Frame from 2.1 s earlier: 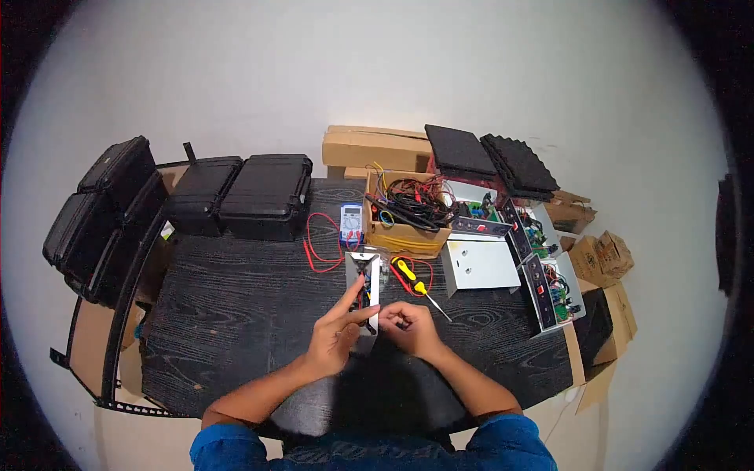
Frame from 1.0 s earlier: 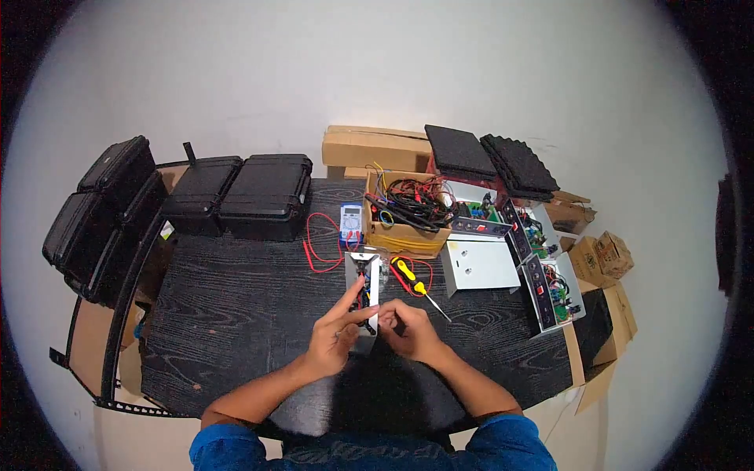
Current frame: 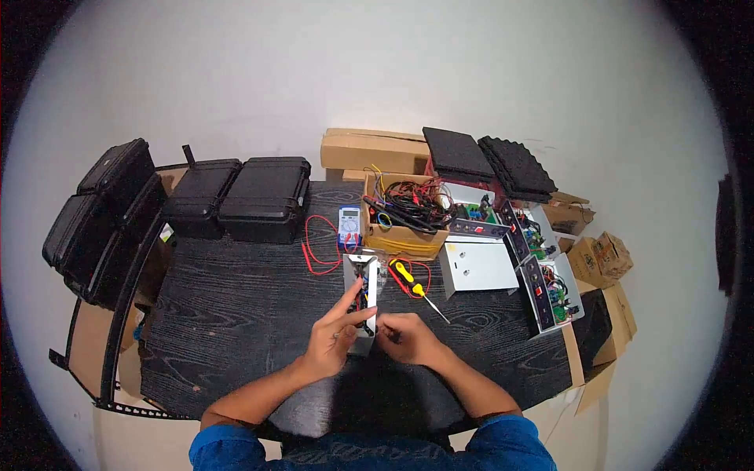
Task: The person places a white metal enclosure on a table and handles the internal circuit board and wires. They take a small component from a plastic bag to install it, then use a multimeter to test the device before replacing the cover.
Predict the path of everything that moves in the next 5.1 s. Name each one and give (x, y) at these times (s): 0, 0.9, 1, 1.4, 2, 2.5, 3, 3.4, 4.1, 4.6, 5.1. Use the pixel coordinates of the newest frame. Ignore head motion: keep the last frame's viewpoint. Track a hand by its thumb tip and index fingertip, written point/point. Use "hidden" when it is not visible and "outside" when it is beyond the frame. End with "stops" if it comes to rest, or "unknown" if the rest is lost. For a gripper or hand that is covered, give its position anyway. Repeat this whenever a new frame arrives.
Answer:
white metal enclosure with circuit board: (362, 303) (363, 302) (363, 302) (363, 302) (362, 303) (365, 301) (368, 301) (382, 307) (374, 311) (363, 325) (362, 326)
left hand: (352, 325)/(371, 306) (352, 325)/(372, 309) (352, 324)/(372, 309) (352, 325)/(372, 308) (352, 326)/(371, 306) (361, 330)/(377, 308) (372, 349)/(355, 271) (371, 356)/(358, 277) (358, 350)/(362, 275) (350, 360)/(367, 293) (350, 360)/(366, 296)
right hand: (381, 335)/(377, 327) (381, 333)/(377, 323) (381, 331)/(379, 321) (380, 329)/(378, 317) (378, 326)/(378, 319) (383, 321)/(383, 302) (401, 302)/(408, 268) (413, 291)/(414, 265) (421, 287)/(418, 280) (409, 322)/(408, 304) (408, 319)/(410, 303)

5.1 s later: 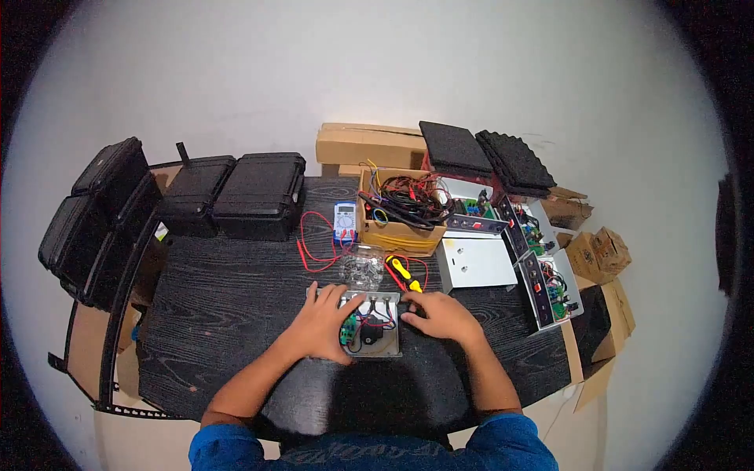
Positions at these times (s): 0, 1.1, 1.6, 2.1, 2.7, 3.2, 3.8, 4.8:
left hand: (347, 359)/(362, 294) (351, 361)/(361, 298) (350, 361)/(359, 303) (351, 363)/(359, 304) (342, 295)/(343, 302) (370, 326)/(368, 327) stops
right hand: (406, 317)/(408, 301) (373, 271)/(381, 263) (370, 267)/(375, 263) (373, 270)/(377, 265) (353, 301)/(355, 296) (377, 263)/(379, 259) stops

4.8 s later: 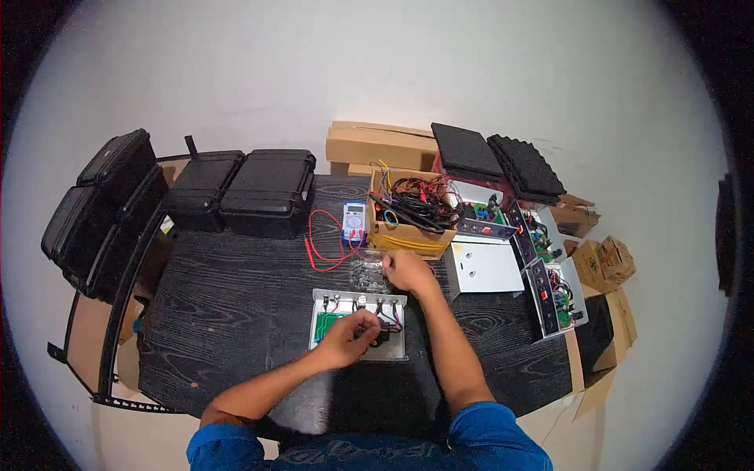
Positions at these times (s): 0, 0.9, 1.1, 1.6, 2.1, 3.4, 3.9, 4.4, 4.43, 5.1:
small metal screw: hidden (359, 297) (359, 297) (355, 296) (380, 328) hidden hidden hidden hidden hidden
left hand: (377, 330)/(376, 330) (352, 298)/(354, 300) (352, 300)/(354, 298) (349, 299)/(351, 297) (374, 330)/(373, 327) (375, 310)/(380, 304) (372, 320)/(372, 316) (375, 321)/(374, 317) (375, 321)/(374, 317) (368, 348)/(375, 300)
right hand: (387, 263)/(390, 264) (368, 301)/(362, 296) (369, 300)/(363, 294) (363, 301)/(358, 294) (386, 327)/(382, 326) (401, 319)/(400, 312) (387, 342)/(388, 319) stops

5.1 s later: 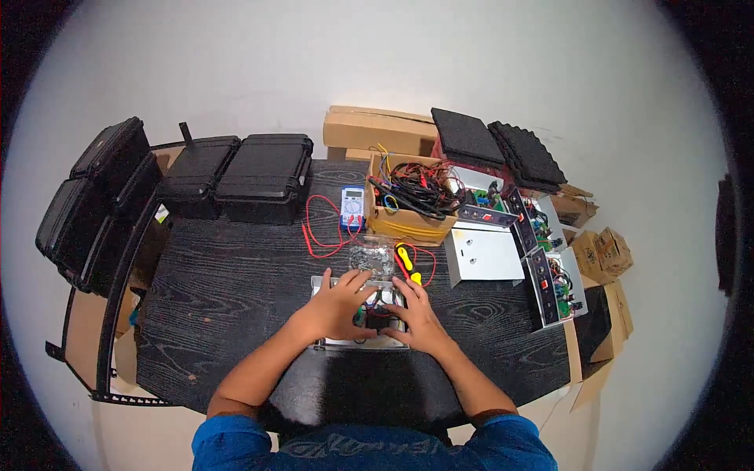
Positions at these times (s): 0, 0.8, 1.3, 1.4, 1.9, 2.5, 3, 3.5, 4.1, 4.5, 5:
white metal enclosure with circuit board: (359, 313) (362, 312) (377, 299) (375, 298) stops
left hand: (369, 337)/(375, 288) (361, 350)/(386, 305) (368, 347)/(379, 289) (368, 346)/(379, 289) (367, 350)/(373, 289) (373, 346)/(379, 281) (372, 341)/(383, 284) (372, 340)/(382, 283) (372, 339)/(393, 296) (371, 339)/(395, 301) (369, 339)/(397, 301)
right hand: (387, 333)/(387, 308) (422, 314)/(426, 286) (378, 351)/(381, 303) (377, 350)/(381, 304) (375, 352)/(382, 291) (376, 351)/(385, 292) (374, 351)/(385, 294) (375, 353)/(384, 290) (376, 351)/(384, 295) (397, 266)/(398, 254) (388, 247)/(388, 247)

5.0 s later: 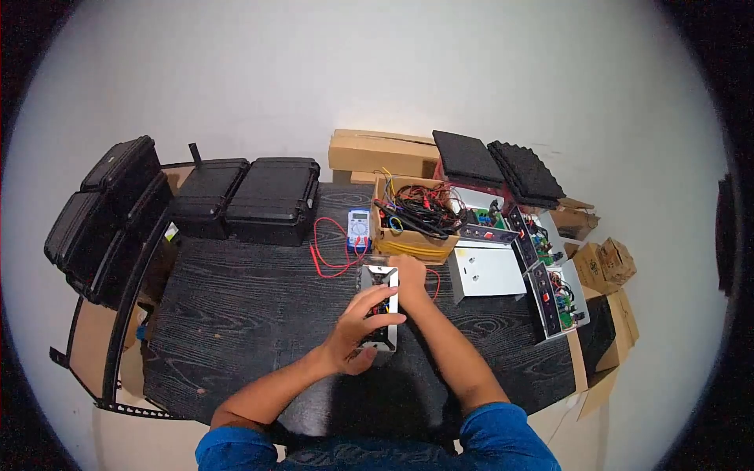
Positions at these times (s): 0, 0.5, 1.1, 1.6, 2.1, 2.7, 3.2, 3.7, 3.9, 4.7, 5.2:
right hand: (393, 267)/(393, 267) (391, 266)/(393, 267) (390, 265)/(391, 265) (398, 268)/(401, 268) (395, 311)/(397, 306) stops

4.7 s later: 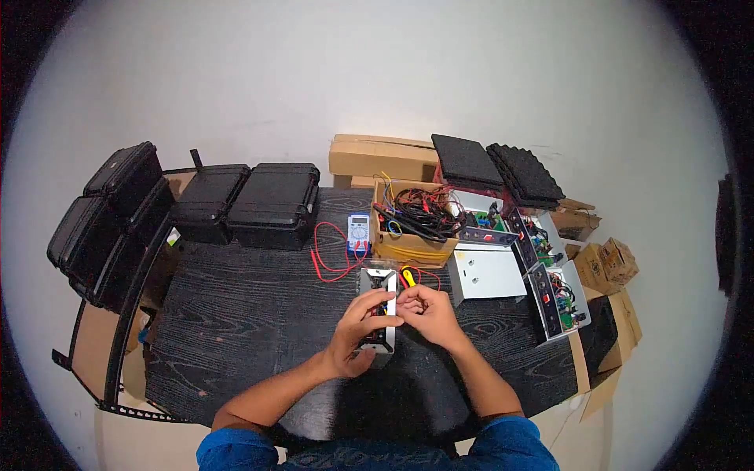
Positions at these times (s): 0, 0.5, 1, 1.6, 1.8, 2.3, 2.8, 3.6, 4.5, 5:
right hand: (396, 311)/(397, 302) (396, 309)/(395, 304) (395, 309)/(393, 307) (395, 312)/(395, 310) (394, 311)/(395, 310) (395, 311)/(395, 309) (395, 311)/(397, 311) (394, 312)/(396, 309) (402, 318)/(407, 314) (396, 336)/(396, 328)

